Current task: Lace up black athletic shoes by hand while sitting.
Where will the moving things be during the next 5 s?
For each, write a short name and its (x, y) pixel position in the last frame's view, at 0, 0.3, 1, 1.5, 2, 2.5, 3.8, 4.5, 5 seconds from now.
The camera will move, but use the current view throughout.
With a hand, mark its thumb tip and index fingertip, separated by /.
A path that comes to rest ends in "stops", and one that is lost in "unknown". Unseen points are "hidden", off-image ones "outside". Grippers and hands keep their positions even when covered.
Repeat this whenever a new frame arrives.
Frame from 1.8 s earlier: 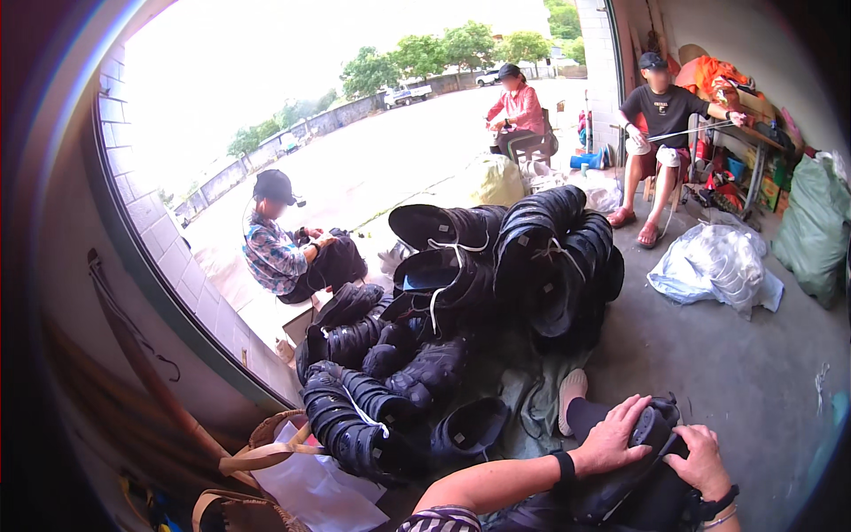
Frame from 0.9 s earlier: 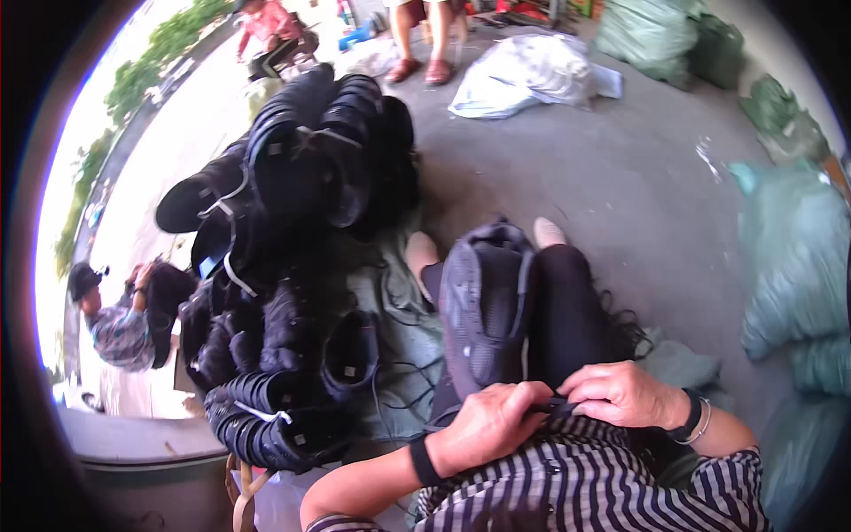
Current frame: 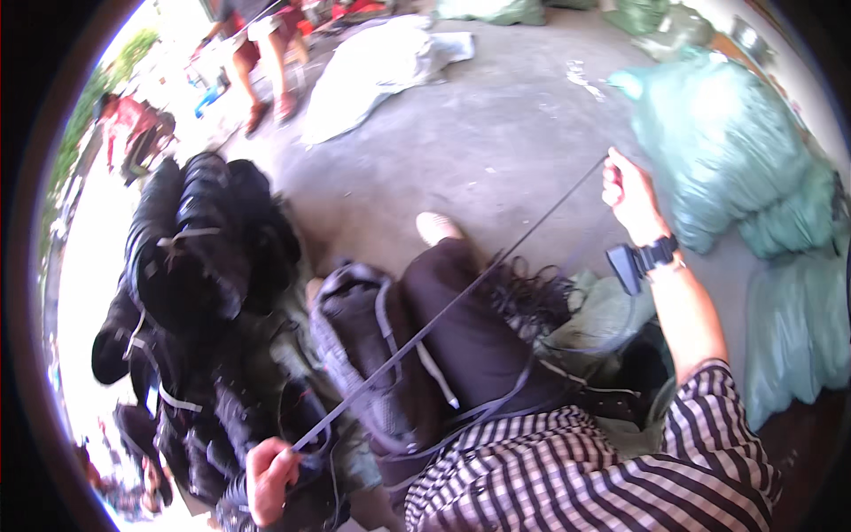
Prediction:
black athletic shoe upper: (372, 356) (372, 356) (372, 356) (372, 356) (386, 360) (390, 358) (391, 350) (396, 346) (391, 352)
dark flat shoelace: (445, 313) (469, 259) (435, 381) (407, 372) (359, 298) (410, 347) (429, 374) (425, 376) (423, 378)
left hand: (286, 451)/(295, 463) (263, 415)/(270, 418) (400, 410)/(404, 402) (392, 383)/(394, 372) (362, 327)/(343, 303) (349, 342)/(333, 302) (407, 390)/(357, 339) (408, 391)/(356, 339) (409, 398)/(357, 349)
right hand: (611, 149)/(609, 163) (672, 109)/(668, 115) (481, 360)/(478, 358) (415, 378)/(396, 368) (386, 299)/(389, 298) (379, 311)/(379, 307) (426, 362)/(427, 356) (412, 368)/(413, 367) (419, 373)/(425, 366)

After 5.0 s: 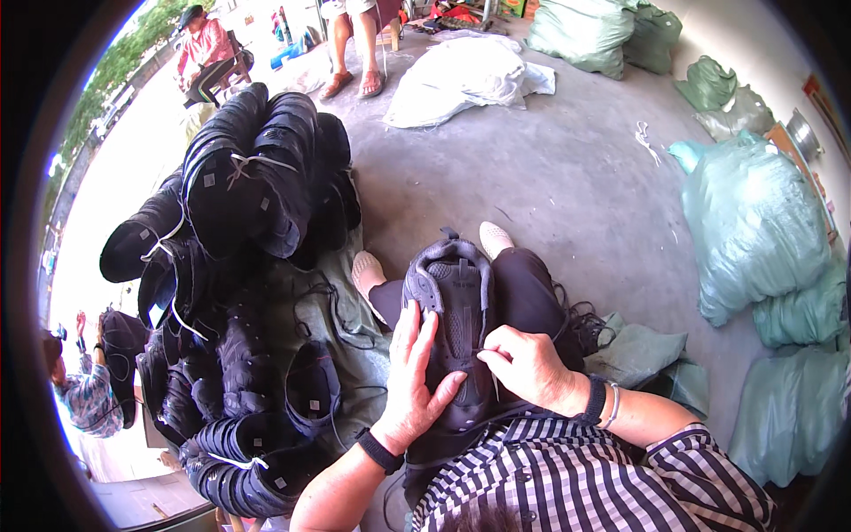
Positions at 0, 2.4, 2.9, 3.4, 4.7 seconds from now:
dark flat shoelace: (484, 359) (375, 398) (380, 403) (348, 414) (480, 357)

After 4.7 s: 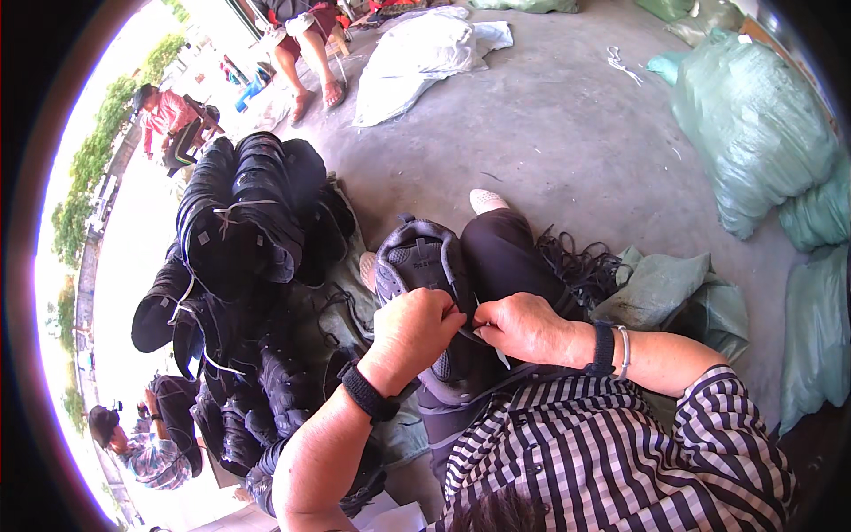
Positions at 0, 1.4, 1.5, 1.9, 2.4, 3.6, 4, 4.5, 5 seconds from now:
dark flat shoelace: (472, 330) (474, 329) (475, 325) (477, 328) (481, 321) (480, 315) (475, 317) (474, 320) (449, 283)
left hand: (458, 320)/(450, 319) (465, 323)/(454, 316) (465, 322)/(454, 315) (464, 319)/(456, 316) (475, 319)/(459, 316) (461, 313)/(457, 312) (458, 319)/(456, 315) (453, 318)/(453, 303) (447, 293)/(430, 275)
right hand: (483, 330)/(482, 329) (476, 328)/(481, 325) (477, 327)/(483, 322) (476, 330)/(484, 324) (479, 319)/(481, 332) (480, 325)/(476, 311) (476, 323)/(474, 315) (477, 326)/(480, 317) (448, 299)/(439, 290)

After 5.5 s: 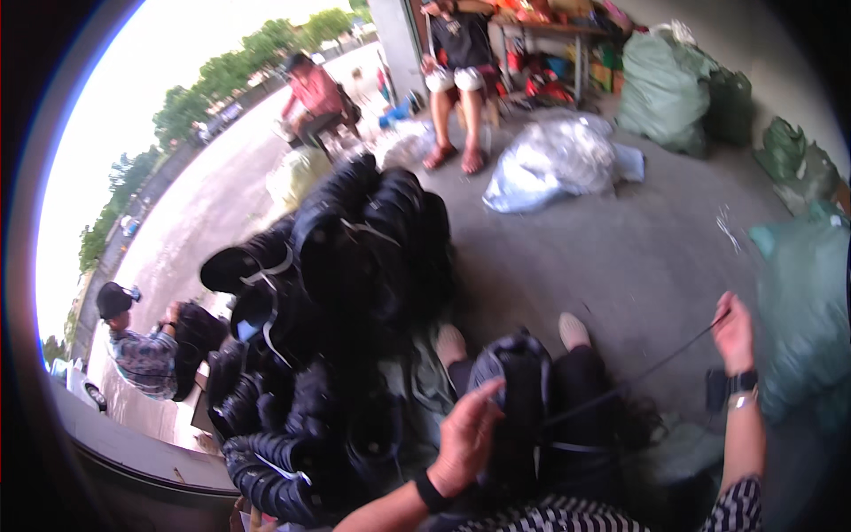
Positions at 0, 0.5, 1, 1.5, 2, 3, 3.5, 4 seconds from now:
black athletic shoe upper: (513, 412) (510, 411) (505, 412) (507, 407) (510, 404) (517, 400) stops
dark flat shoelace: (605, 396) (519, 432) (532, 428) (505, 428) (502, 425) (491, 430) (494, 423) (501, 428)
left hand: (488, 405)/(497, 383) (477, 436)/(482, 430) (490, 440)/(483, 439) (491, 433)/(484, 440) (490, 432)/(479, 438) (489, 436)/(478, 433) (491, 439)/(485, 411) (498, 446)/(488, 435)
right hand: (732, 294)/(727, 296) (546, 410)/(539, 421) (559, 408)/(560, 408) (513, 415)/(508, 427) (510, 418)/(498, 427) (499, 422)/(502, 435) (497, 429)/(503, 427) (500, 427)/(504, 427)

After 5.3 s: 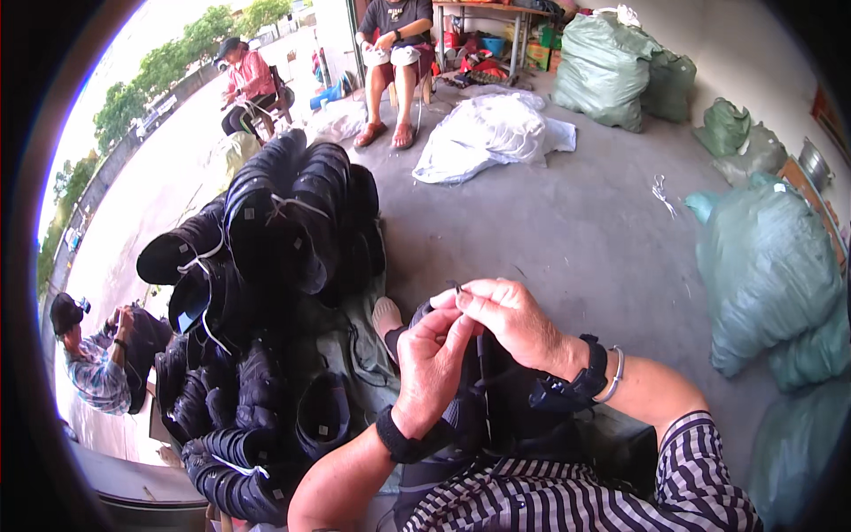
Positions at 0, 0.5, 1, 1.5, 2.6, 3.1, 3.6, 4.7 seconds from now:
black athletic shoe upper: (459, 386) (448, 375) (459, 368) (458, 366) stops
dark flat shoelace: (476, 348) (528, 284) (566, 292) (608, 300) (478, 374) (477, 373) (474, 376) (470, 375)
left hand: (469, 317)/(475, 313) (461, 414)/(447, 347) (474, 398)/(482, 340) (521, 345)/(526, 352) (433, 399)/(424, 398) (441, 401)/(436, 390) (441, 401)/(427, 389) (451, 412)/(433, 407)
right hand: (460, 296)/(442, 303) (590, 167)/(575, 174) unknown

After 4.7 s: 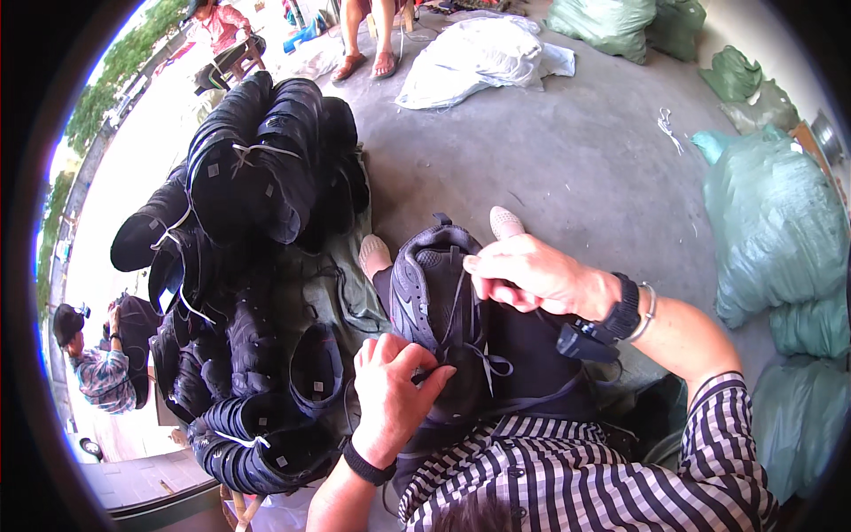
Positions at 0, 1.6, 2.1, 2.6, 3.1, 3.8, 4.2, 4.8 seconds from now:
dark flat shoelace: (463, 332) (464, 337) (460, 309) (461, 265) (493, 275) (504, 302) (417, 360) (464, 338)
left hand: (443, 373)/(422, 369) (441, 356)/(438, 352) (421, 375)/(416, 370) (461, 402)/(471, 385) (436, 334)/(440, 317) (257, 285)/(276, 278) (142, 420)/(144, 432) (337, 310)/(350, 308)
right hand: (471, 260)/(487, 293) (475, 355)/(474, 341) (481, 282)/(484, 302) (475, 112)/(478, 156) (553, 227)/(571, 200) (653, 233)/(647, 257) (645, 266)/(638, 285) (518, 284)/(501, 269)

